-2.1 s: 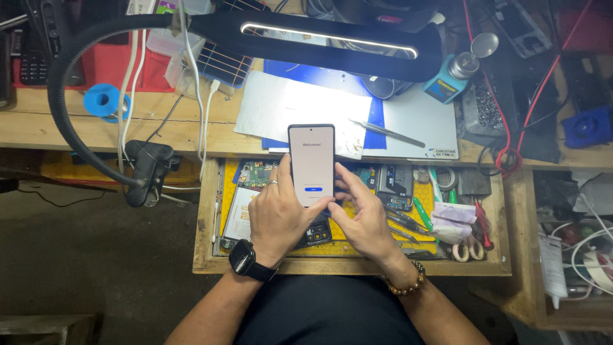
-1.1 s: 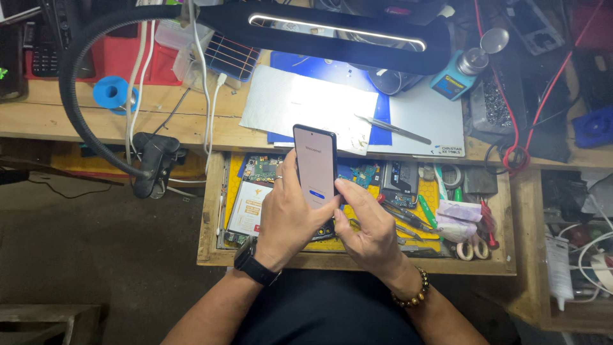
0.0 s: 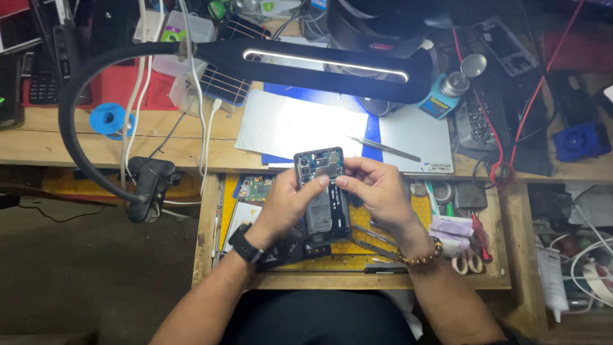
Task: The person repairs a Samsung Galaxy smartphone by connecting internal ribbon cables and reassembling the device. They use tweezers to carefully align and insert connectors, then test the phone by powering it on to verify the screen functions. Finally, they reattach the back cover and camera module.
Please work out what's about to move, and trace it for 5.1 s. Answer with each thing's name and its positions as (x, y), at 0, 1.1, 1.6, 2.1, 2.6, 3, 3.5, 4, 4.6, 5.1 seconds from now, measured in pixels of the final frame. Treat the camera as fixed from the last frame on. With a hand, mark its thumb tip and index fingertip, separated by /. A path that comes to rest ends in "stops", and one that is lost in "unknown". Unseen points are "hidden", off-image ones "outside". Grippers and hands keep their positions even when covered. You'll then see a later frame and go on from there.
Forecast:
Samsung smartphone with open back: (323, 194) (334, 204) (332, 207) stops
metal tweezers: (386, 149) (386, 149) (386, 149) (386, 149) (386, 149) (386, 149) (386, 149) (386, 149) (386, 149) (376, 137)
right hand: (340, 180)/(334, 165) (341, 178)/(334, 174) (337, 182)/(333, 177) (338, 186)/(332, 177) (338, 185)/(333, 176) (338, 184)/(333, 176) (336, 185)/(333, 179) (333, 185)/(330, 180) (337, 184)/(333, 179) (374, 146)/(377, 130)

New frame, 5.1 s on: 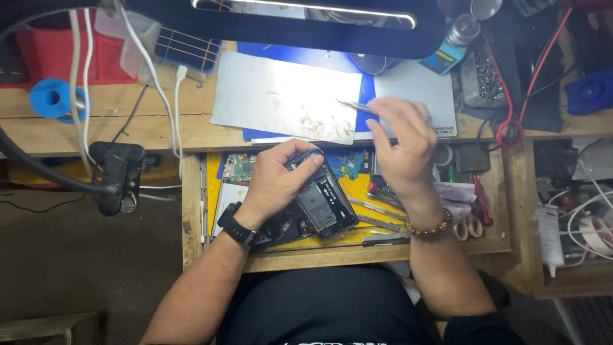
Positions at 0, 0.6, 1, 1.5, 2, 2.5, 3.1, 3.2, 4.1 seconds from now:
metal tweezers: (372, 111) (380, 152) (361, 184) (356, 181) stops
right hand: (370, 125)/(372, 107) (373, 163)/(373, 148) (357, 190)/(357, 176) stops

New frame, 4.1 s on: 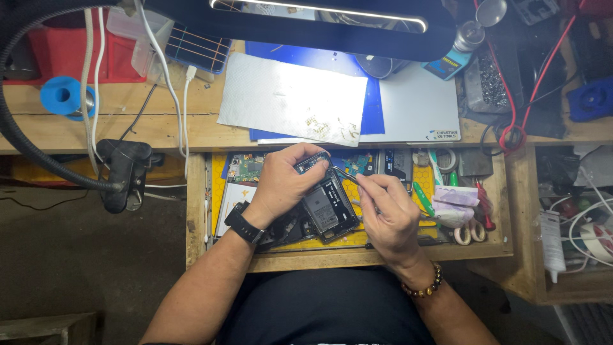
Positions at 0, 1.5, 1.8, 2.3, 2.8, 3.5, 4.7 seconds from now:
metal tweezers: (356, 181) (354, 171) stops
left hand: (325, 162)/(325, 156) (326, 164)/(326, 156) (330, 167)/(329, 160) (329, 172)/(331, 162) (330, 175)/(331, 166) (329, 173)/(328, 166) (329, 176)/(328, 170)
right hand: (362, 188)/(360, 174) (337, 176)/(337, 166) (334, 173)/(332, 168) (335, 175)/(335, 173) (333, 176)/(334, 174) stops

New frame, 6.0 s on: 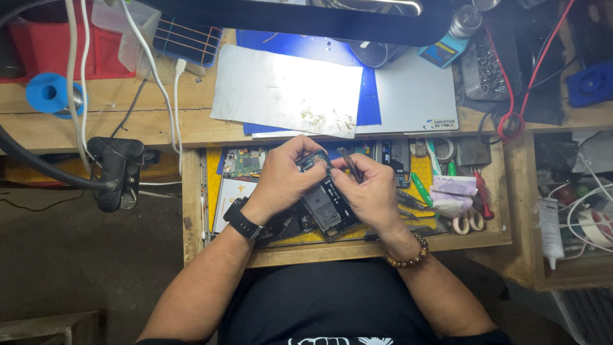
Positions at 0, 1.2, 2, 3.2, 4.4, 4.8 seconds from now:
metal tweezers: (351, 167) (355, 164) (353, 168) (377, 151) (377, 155) (365, 141)
left hand: (325, 163)/(321, 155) (329, 168)/(330, 160) (328, 169)/(328, 165) (333, 174)/(338, 146) (335, 172)/(340, 151) (338, 182)/(347, 161)
right hand: (333, 170)/(332, 165) (336, 170)/(338, 170) (332, 175)/(335, 176) (354, 156)/(356, 157) (355, 152)/(356, 148) (344, 143)/(344, 139)

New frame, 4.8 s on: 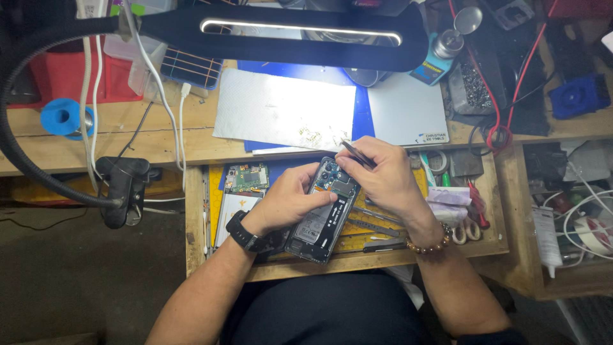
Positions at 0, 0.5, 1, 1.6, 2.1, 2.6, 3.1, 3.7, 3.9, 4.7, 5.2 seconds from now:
Samsung smartphone with open back: (324, 211) (322, 208) (298, 169) (309, 174) (317, 175) (266, 148) (265, 151) (267, 150) (268, 151) (302, 163) (311, 176)
metal tweezers: (359, 156) (367, 175) (374, 190) (348, 202) (349, 205) (351, 208) stops
black motherboard cover with gray flap: (281, 233) (281, 233) (281, 233) (281, 233) (281, 233) (281, 233) (257, 233) (262, 234) (280, 226) (325, 196) (308, 163)
left hand: (335, 196)/(343, 175) (332, 191)/(338, 174) (299, 159)/(301, 138) (308, 163)/(307, 144) (318, 182)/(318, 152) (269, 152)/(272, 129) (264, 152)/(266, 126) (268, 153)/(268, 125) (270, 154)/(268, 125) (308, 171)/(304, 139) (316, 179)/(314, 143)
right hand: (340, 159)/(340, 154) (360, 145)/(362, 152) (370, 196)/(371, 185) (355, 195)/(352, 181) (336, 201)/(330, 183) (326, 226)/(322, 214) (294, 237)/(277, 227) (313, 231)/(299, 222) (326, 220)/(317, 212) (357, 181)/(353, 169) (337, 146)/(335, 136)

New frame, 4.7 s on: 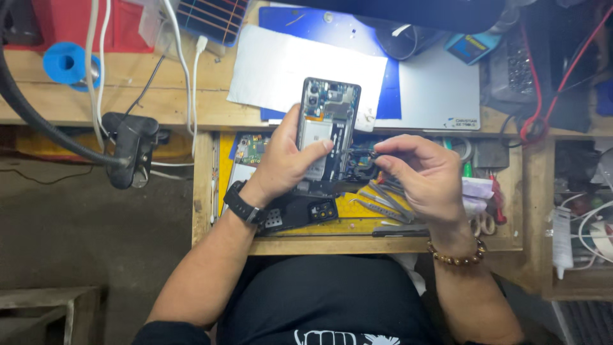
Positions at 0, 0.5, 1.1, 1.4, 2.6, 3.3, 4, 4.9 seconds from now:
Samsung smartphone with open back: (325, 133) (333, 148) (336, 150) (337, 154) (338, 159) (329, 172) (328, 174) (325, 180)
black motherboard cover with gray flap: (355, 170) (342, 132) (348, 132) (349, 132) (352, 136) (340, 152) (336, 154) (334, 156)
left hand: (331, 142)/(329, 107) (338, 152)/(340, 113) (338, 150)/(341, 118) (333, 150)/(343, 119) (325, 129)/(350, 123) (327, 132)/(341, 131) (333, 133)/(338, 137) (336, 138)/(342, 139)
right hand: (382, 159)/(379, 144) (367, 118)/(365, 107) (355, 149)/(365, 114) (360, 150)/(364, 122) (371, 155)/(376, 127) (357, 169)/(360, 149) (358, 164)/(362, 143) (358, 137)/(350, 144)

